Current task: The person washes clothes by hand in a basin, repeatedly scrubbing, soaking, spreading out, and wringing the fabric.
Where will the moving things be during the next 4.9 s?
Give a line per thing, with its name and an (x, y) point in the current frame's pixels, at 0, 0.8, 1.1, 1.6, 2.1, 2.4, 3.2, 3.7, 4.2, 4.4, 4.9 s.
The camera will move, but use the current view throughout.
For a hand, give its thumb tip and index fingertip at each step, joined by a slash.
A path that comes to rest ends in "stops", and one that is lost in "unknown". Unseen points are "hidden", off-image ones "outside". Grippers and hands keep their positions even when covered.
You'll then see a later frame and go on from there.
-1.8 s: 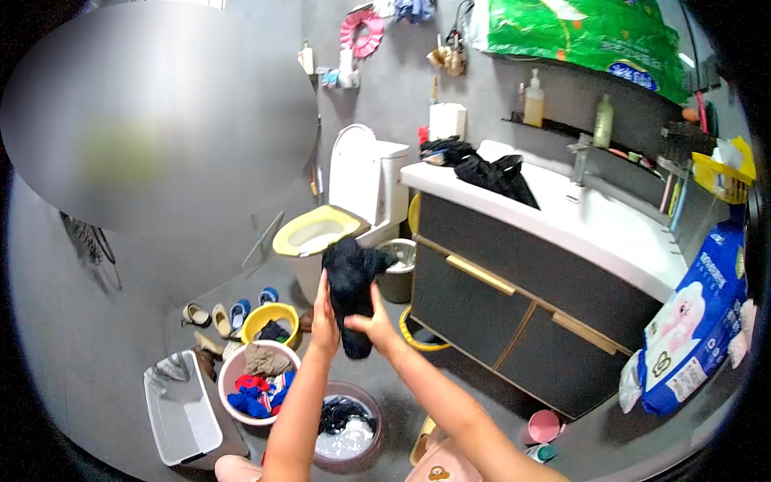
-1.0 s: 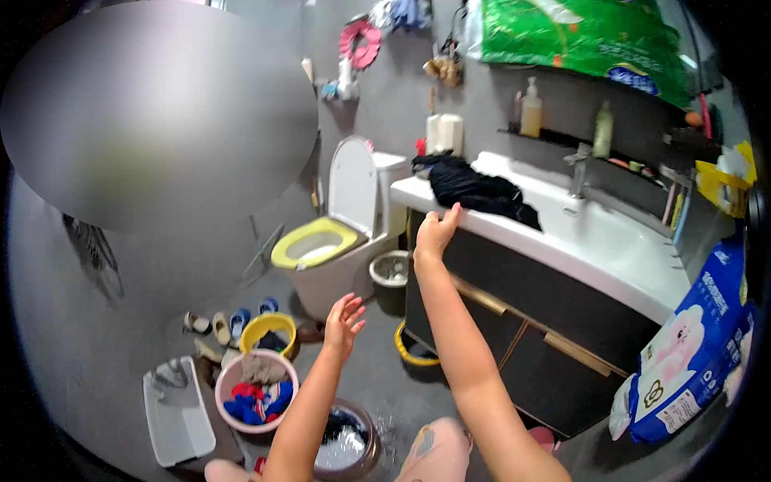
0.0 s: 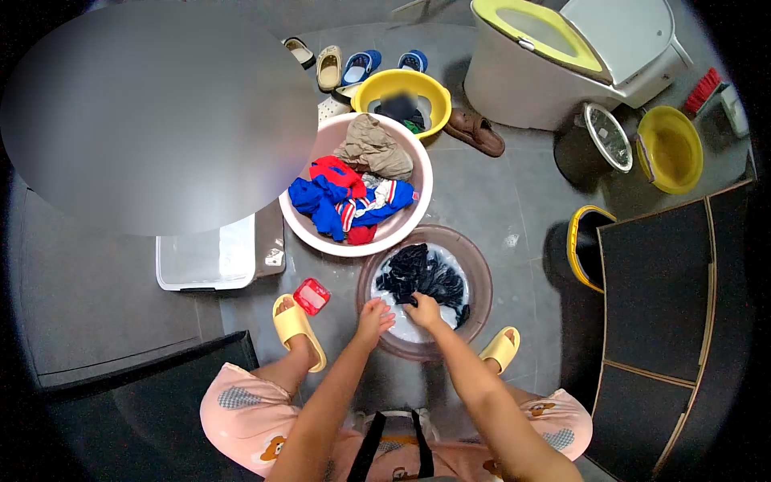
black garment: (422, 278) (430, 288) (440, 296) (445, 296) (457, 294) (429, 307) (435, 298) (424, 311) (436, 292) (447, 297) (424, 309)
left hand: (383, 300)/(379, 300) (392, 275)/(392, 271) (414, 276)/(418, 272) (410, 315)/(397, 262) (439, 310)/(434, 320) (447, 315)/(448, 324) (402, 296)/(409, 287) (426, 318)/(431, 295) (389, 299)/(391, 269) (400, 309)/(399, 289) (432, 310)/(440, 312)
right hand: (404, 304)/(413, 300) (491, 299)/(485, 315) (489, 312)/(485, 319) (494, 337)/(488, 327) (502, 307)/(505, 290) (444, 333)/(442, 318) (491, 308)/(488, 301) (445, 328)/(443, 325) (505, 304)/(489, 304) (532, 308)/(516, 308) (439, 349)/(442, 326)

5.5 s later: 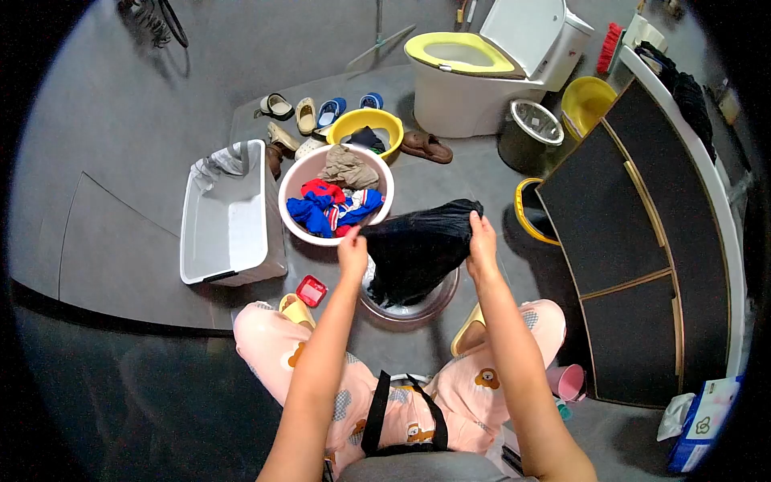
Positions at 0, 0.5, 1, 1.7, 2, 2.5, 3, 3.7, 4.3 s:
black garment: (416, 251) (408, 268) (406, 286) (401, 271) stops
left hand: (362, 237)/(361, 226) (392, 261)/(407, 263) (404, 289)/(417, 276) (392, 258)/(395, 255) (408, 279)/(412, 272) (392, 259)/(404, 271) (388, 256)/(374, 240) (347, 257)/(346, 243) (382, 257)/(388, 256)
right hand: (474, 213)/(464, 214) (427, 255)/(423, 248) (431, 250)/(415, 264) (420, 292)/(411, 293) (419, 253)/(414, 256) (418, 277)/(415, 266) (420, 277)/(421, 271) (461, 233)/(458, 230) (405, 295)/(407, 273)

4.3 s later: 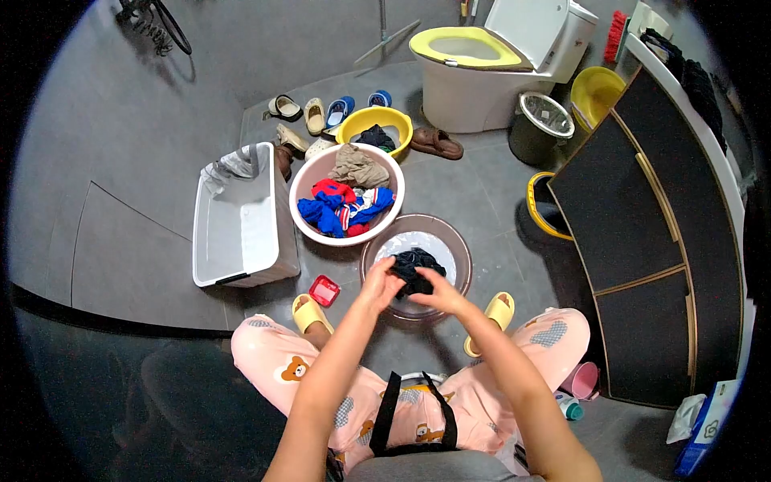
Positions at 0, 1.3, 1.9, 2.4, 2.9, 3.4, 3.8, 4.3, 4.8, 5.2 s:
black garment: (416, 271) (416, 281) (427, 272) (436, 271) (422, 279) (421, 276) (420, 279) (425, 276) stops
left hand: (391, 257)/(397, 255) (389, 242)/(395, 247) (420, 292)/(418, 298) (416, 290)/(414, 293) (394, 257)/(404, 254) (395, 262)/(390, 262) (401, 260)/(410, 265) (410, 275)/(406, 263) (409, 273)/(407, 270) (389, 257)/(395, 265)
right hand: (415, 295)/(417, 272) (434, 285)/(436, 270) (447, 253)/(439, 243) (463, 247)/(458, 236) (428, 264)/(436, 264) (435, 263)/(434, 254) (430, 281)/(434, 260) (444, 259)/(436, 253) (443, 261)/(440, 251) (463, 249)/(459, 245)

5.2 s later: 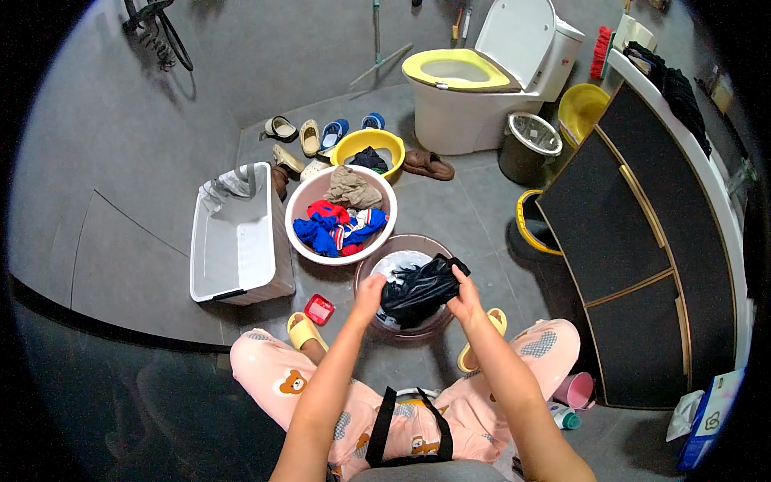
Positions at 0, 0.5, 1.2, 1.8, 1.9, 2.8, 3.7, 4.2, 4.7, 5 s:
black garment: (419, 292) (412, 285) (406, 274) (380, 262) (376, 263) (417, 259) (430, 251) (417, 264) (391, 277) (409, 272)
left hand: (382, 275)/(388, 282) (364, 261)/(361, 271) (395, 248)/(387, 210) (365, 206)/(366, 202) (365, 209)/(367, 204) (360, 229)/(359, 228) (386, 255)/(387, 257) (364, 242)/(371, 249) (367, 236)/(362, 228) (410, 272)/(407, 271)
right hand: (453, 266)/(450, 263) (457, 259)/(451, 263) (451, 228)/(449, 225) (419, 276)/(430, 267) (413, 275)/(425, 269) (468, 211)/(464, 225) (461, 216)/(462, 200) (460, 227)/(467, 225) (407, 267)/(404, 268) (425, 238)/(415, 236)

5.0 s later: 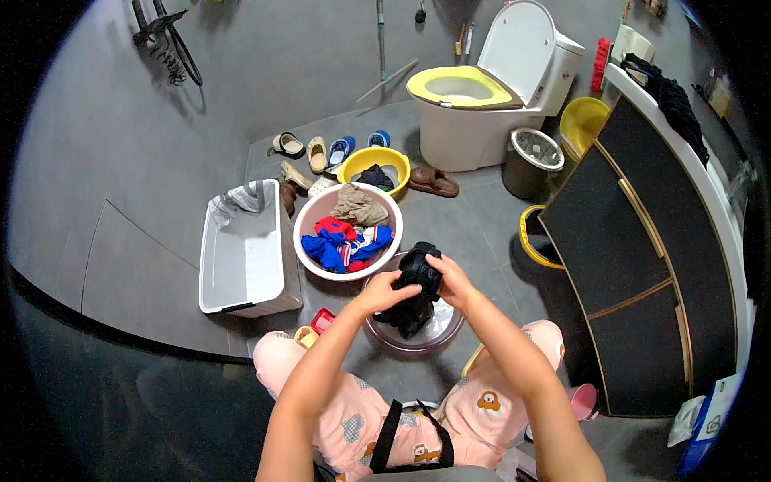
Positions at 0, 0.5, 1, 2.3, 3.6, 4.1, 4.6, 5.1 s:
black garment: (413, 288) (415, 275) (404, 291) (418, 280) (425, 284) (405, 278) (399, 279) (406, 281)
left hand: (415, 288)/(412, 287) (347, 246)/(352, 241) (396, 263)/(403, 254) (406, 273)/(409, 273) (416, 276)/(411, 261) (395, 242)/(397, 235) (336, 250)/(333, 242) (344, 240)/(352, 239)
right hand: (428, 255)/(419, 254) (476, 238)/(478, 236) (407, 285)/(409, 267) (431, 261)/(419, 257) (429, 274)/(422, 250) (426, 288)/(433, 271) (454, 251)/(447, 250) (466, 242)/(463, 234)

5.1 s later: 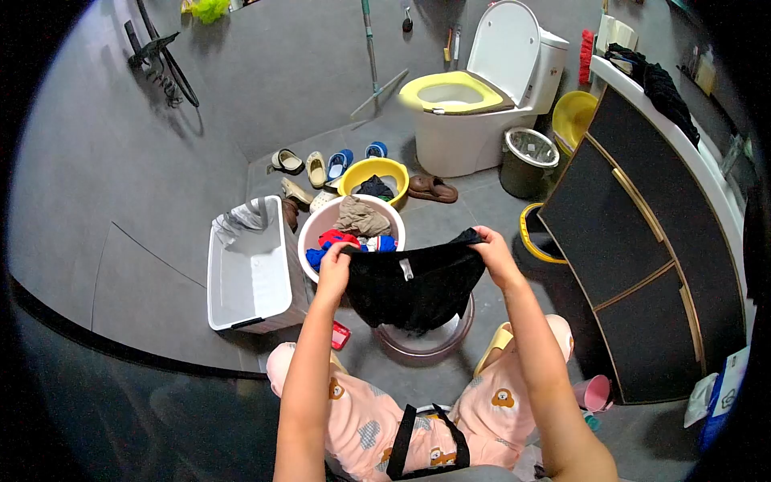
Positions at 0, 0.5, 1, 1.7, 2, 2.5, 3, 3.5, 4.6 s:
black garment: (412, 286) (415, 320) (396, 314) (386, 307) (376, 299) (393, 313) (390, 312) (417, 303) (437, 280)
small soap bar: (339, 335) (339, 335) (339, 335) (339, 335) (335, 337) (334, 338) (410, 304) (425, 274) hidden
left hand: (349, 250)/(356, 248) (394, 348)/(387, 335) (414, 311)/(414, 314) (336, 330)/(337, 335) (338, 335)/(332, 338) (332, 338)/(328, 339) (420, 312)/(407, 303) (405, 310)/(408, 288) (450, 290)/(443, 271)
right hand: (468, 243)/(464, 236) (449, 330)/(452, 320) (416, 331)/(414, 325) (380, 314)/(373, 295) (372, 304)/(369, 290) (406, 301)/(394, 302) (425, 294)/(403, 306) (436, 255)/(416, 273) (454, 242)/(433, 254)

